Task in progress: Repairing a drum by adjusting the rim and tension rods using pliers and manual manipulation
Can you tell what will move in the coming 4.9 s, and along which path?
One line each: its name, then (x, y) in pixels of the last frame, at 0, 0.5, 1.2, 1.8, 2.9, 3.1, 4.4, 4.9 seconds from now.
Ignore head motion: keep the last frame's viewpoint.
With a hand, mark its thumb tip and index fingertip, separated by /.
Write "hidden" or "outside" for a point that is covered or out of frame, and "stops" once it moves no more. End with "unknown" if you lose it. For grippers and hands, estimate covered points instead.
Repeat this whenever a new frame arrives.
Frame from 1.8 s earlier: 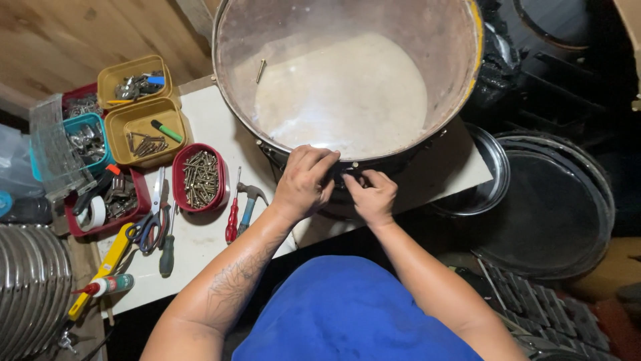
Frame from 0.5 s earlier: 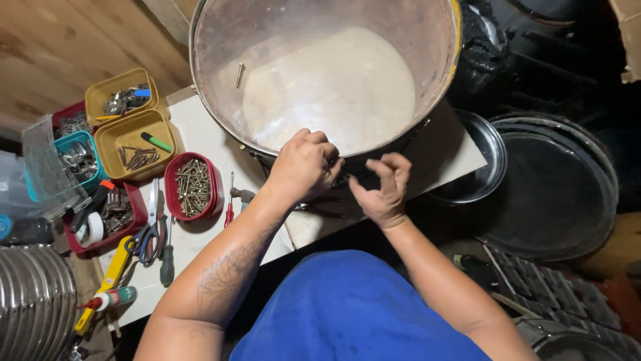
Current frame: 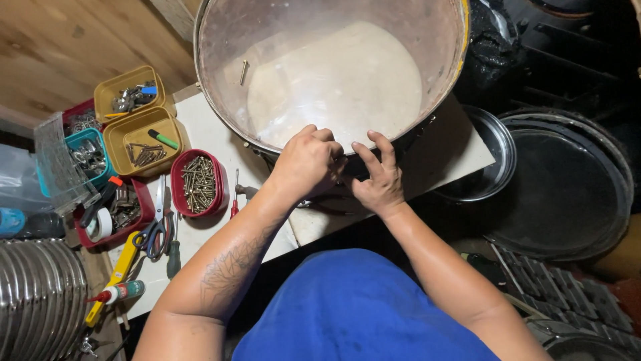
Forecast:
left hand: (343, 167)/(334, 161) (340, 165)/(336, 166) (337, 176)/(338, 155) (343, 174)/(344, 161) (341, 168)/(343, 162) (345, 162)/(338, 159) (285, 210)/(285, 203) (279, 203)/(279, 208)

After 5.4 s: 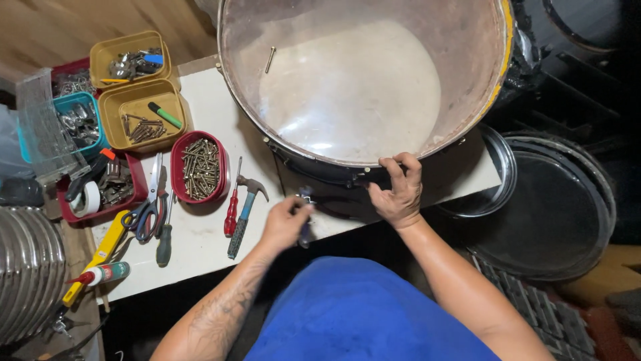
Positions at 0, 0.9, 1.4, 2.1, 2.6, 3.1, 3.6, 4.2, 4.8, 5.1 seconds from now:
small metal wrench: (304, 219) (393, 222) (387, 219) hidden hidden (391, 177) (251, 214) hidden hidden hidden
left hand: (311, 210)/(308, 208) (392, 232)/(388, 228) (386, 230)/(381, 229) (381, 169)/(383, 166) (383, 159)/(379, 154) (390, 164)/(383, 162) (259, 216)/(254, 220) (204, 162)/(195, 169) (172, 165)/(171, 159) (180, 176)/(174, 171)
right hand: (370, 179)/(382, 162) (371, 180)/(384, 160) (372, 181)/(384, 159) (378, 178)/(390, 164) (367, 177)/(383, 159) (383, 184)/(389, 162) (363, 172)/(373, 163) (363, 177)/(369, 160) (369, 172)/(363, 164) (366, 173)/(370, 169)

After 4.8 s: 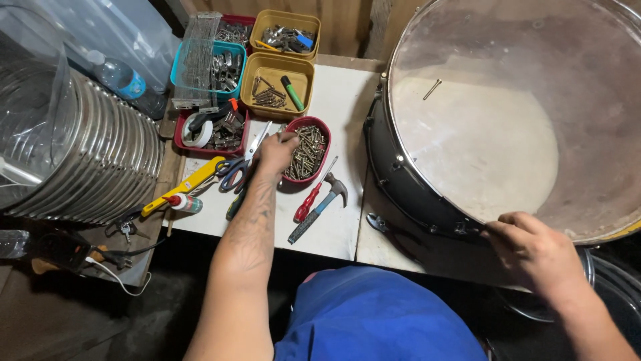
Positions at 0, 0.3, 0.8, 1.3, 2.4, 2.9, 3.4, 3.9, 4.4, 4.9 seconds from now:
small metal wrench: hidden hidden (314, 190) (330, 215) (364, 243) (368, 240) (363, 237) (362, 233) (360, 230) (349, 230)
brass tension rod: hidden hidden hidden (348, 220) (392, 243) (395, 244) (391, 239) (388, 235) (382, 231) (373, 232)
left hand: (298, 142)/(298, 137) (299, 155)/(294, 148) (329, 193)/(328, 191) (347, 222)/(346, 216) (383, 246)/(385, 241) (384, 241)/(387, 239) (380, 238)/(382, 234) (380, 234)/(380, 231) (376, 231)/(375, 228) (364, 234)/(363, 231)
right hand: (491, 235)/(488, 224) (488, 235)/(491, 231) (486, 242)/(486, 224) (501, 196)/(512, 197) (404, 242)/(386, 244) (424, 221)/(393, 223) (415, 220)/(390, 229) (418, 222)/(386, 223) (402, 218)/(383, 228) (376, 239)/(379, 227)

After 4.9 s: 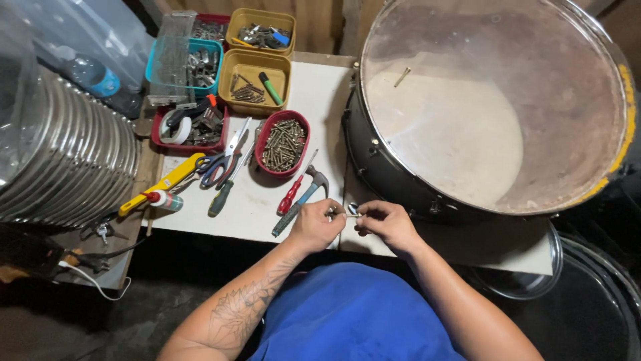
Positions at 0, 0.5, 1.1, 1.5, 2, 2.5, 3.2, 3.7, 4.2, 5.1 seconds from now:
small metal wrench: (330, 215) (317, 212) (302, 216) (293, 219) (281, 222) (260, 213) (361, 207) (445, 209) (458, 215) (397, 208)
brass tension rod: (353, 216) (337, 220) (315, 220) (308, 225) (296, 221) hidden hidden (456, 203) stops
left hand: (344, 217)/(343, 215) (328, 212)/(324, 225) (309, 210)/(307, 233) (308, 230)/(306, 215) (298, 225)/(296, 218) (276, 206)/(274, 219) (377, 207)/(381, 201) (460, 208)/(467, 202) (468, 212)/(468, 206) (410, 210)/(413, 204)
right hand: (356, 223)/(359, 212) (355, 212)/(347, 204) (319, 217)/(320, 214) (312, 222)/(314, 221) (303, 217)/(304, 219) (282, 170)/(294, 170) (407, 250)/(409, 249) (434, 262)/(436, 258) (438, 263)/(440, 258) (446, 231)/(448, 225)

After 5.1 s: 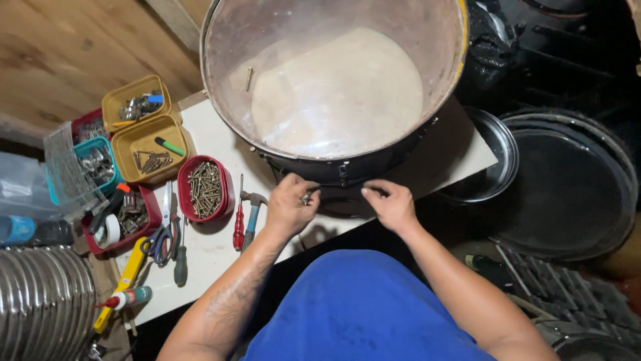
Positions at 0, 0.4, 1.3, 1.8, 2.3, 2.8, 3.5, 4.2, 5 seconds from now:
small metal wrench: (306, 199) (309, 197) (276, 173) (280, 165) (279, 165) (277, 165) (280, 165) (301, 210) (301, 209)
left hand: (318, 194)/(317, 187) (317, 183)/(316, 172) (295, 158)/(295, 177) (306, 147)/(296, 171) (307, 148)/(296, 171) (304, 148)/(296, 169) (306, 148)/(297, 169) (304, 154)/(304, 170) (304, 156)/(306, 172)
right hand: (365, 191)/(366, 185) (348, 181)/(357, 175) (356, 141)/(351, 171) (337, 181)/(358, 190) (340, 181)/(357, 190) (344, 178)/(355, 173) (351, 172)/(356, 171) stops

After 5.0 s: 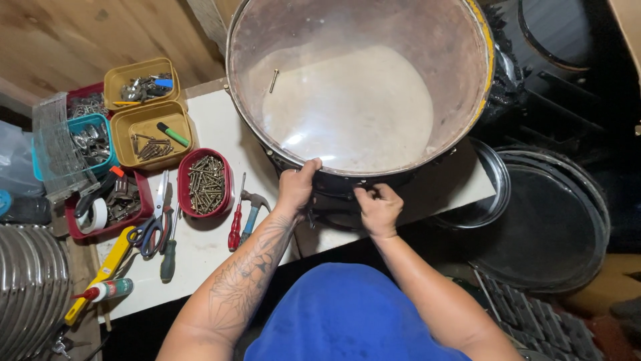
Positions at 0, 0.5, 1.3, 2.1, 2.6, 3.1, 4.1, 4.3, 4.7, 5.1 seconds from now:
small metal wrench: (311, 218) (311, 218) (311, 219) (312, 220) (312, 221) (311, 222) (259, 205) (264, 210) hidden hidden
left hand: (321, 165)/(319, 181) (324, 164)/(318, 180) (323, 163)/(317, 178) (326, 163)/(321, 178) (325, 162)/(319, 178) (326, 163)/(321, 180) (269, 157)/(262, 148) (272, 155)/(268, 152) (275, 167)/(266, 158) (274, 163)/(273, 156)
right hand: (359, 187)/(367, 187) (358, 187)/(367, 188) (360, 187)/(367, 187) (363, 184)/(369, 183) (363, 184)/(367, 185) (365, 183)/(369, 184) (406, 212)/(409, 215) (400, 206)/(402, 209) (412, 190)/(414, 193) (408, 206)/(412, 209)

